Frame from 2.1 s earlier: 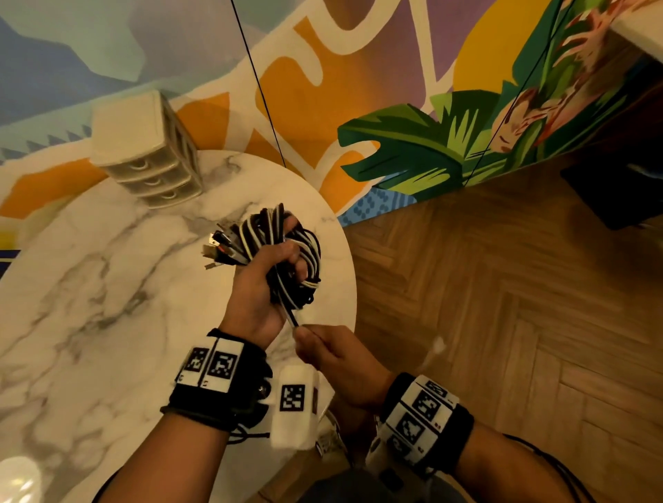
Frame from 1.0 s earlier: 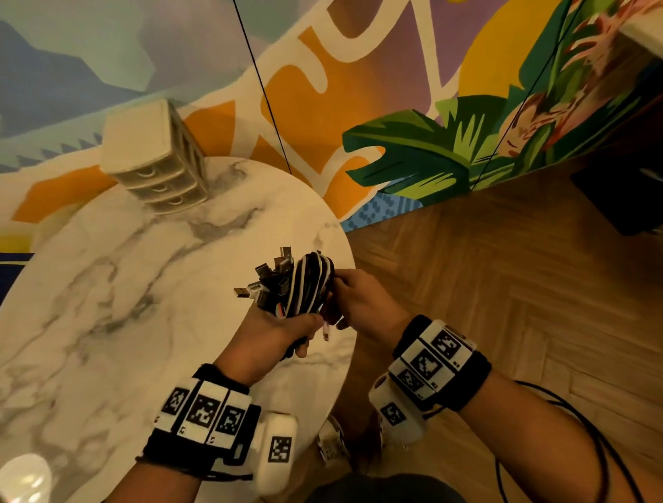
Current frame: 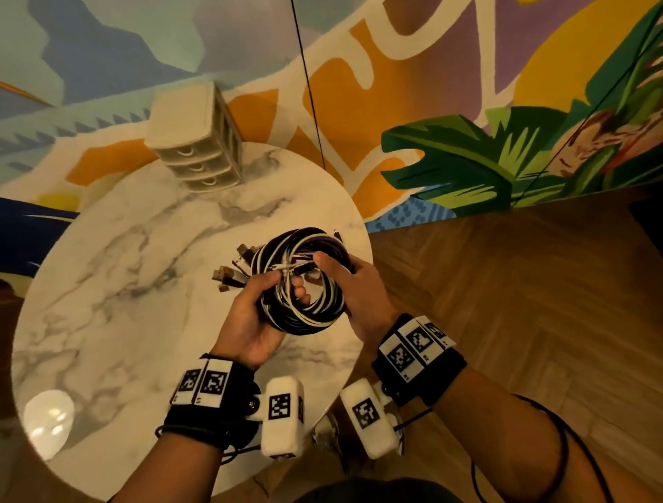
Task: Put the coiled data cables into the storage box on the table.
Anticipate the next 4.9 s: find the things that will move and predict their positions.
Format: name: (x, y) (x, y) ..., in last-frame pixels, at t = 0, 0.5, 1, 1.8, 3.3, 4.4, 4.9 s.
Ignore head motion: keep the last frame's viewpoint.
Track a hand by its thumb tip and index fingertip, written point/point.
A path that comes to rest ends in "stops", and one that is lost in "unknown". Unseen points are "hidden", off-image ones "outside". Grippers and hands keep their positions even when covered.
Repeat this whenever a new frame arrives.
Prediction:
coiled black and white data cables: (297, 280) (244, 253) (183, 210) (142, 210) (198, 229) (216, 231) (219, 233)
small translucent plastic drawer: (211, 180) (211, 180) (211, 180) (212, 183) (217, 239) (222, 233) (225, 235)
left hand: (288, 277)/(303, 269) (224, 234)/(241, 236) (183, 214)/(185, 209) (141, 215)/(144, 207) (189, 214)/(182, 212) (214, 217)/(198, 197) (219, 218)/(210, 203)
right hand: (315, 257)/(310, 256) (254, 237)/(256, 234) (188, 199)/(191, 199) (203, 207)/(205, 180) (148, 214)/(143, 200) (202, 202)/(202, 202) (202, 203)/(210, 210)

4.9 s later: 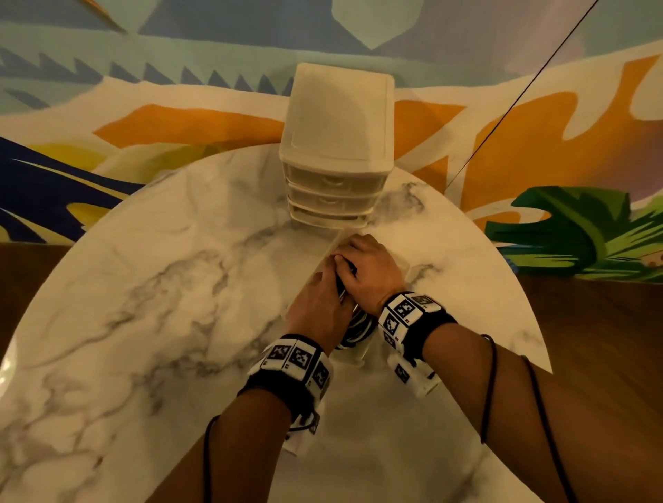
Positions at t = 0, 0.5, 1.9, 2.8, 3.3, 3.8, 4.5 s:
coiled black and white data cables: (348, 305) (350, 300) (323, 266) (333, 243) stops
small translucent plastic drawer: (352, 306) (357, 302) (329, 271) (334, 254) stops
left hand: (353, 282)/(337, 252) (343, 281)/(332, 270) (294, 239)/(290, 244) (338, 275)/(328, 238) (347, 275)/(335, 238) (350, 269)/(328, 219) (350, 261)/(322, 214)
right hand: (337, 257)/(332, 261) (332, 252)/(332, 251) (305, 233)/(299, 224) (330, 329)/(330, 256) (330, 311)/(332, 236) (328, 309)/(333, 235) (329, 297)/(334, 230)

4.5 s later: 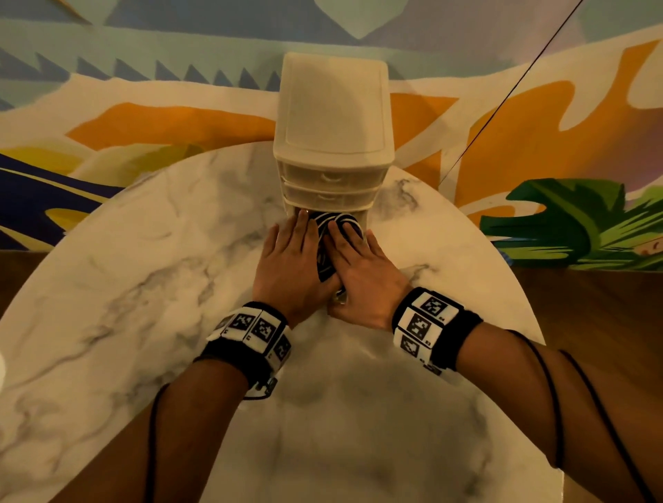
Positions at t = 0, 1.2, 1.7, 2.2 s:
left hand: (342, 265)/(311, 216) (335, 253)/(311, 214) (325, 276)/(312, 222) (326, 270)/(319, 217)
right hand: (321, 303)/(324, 232) (318, 286)/(326, 223) (332, 278)/(331, 225) (338, 282)/(346, 243)

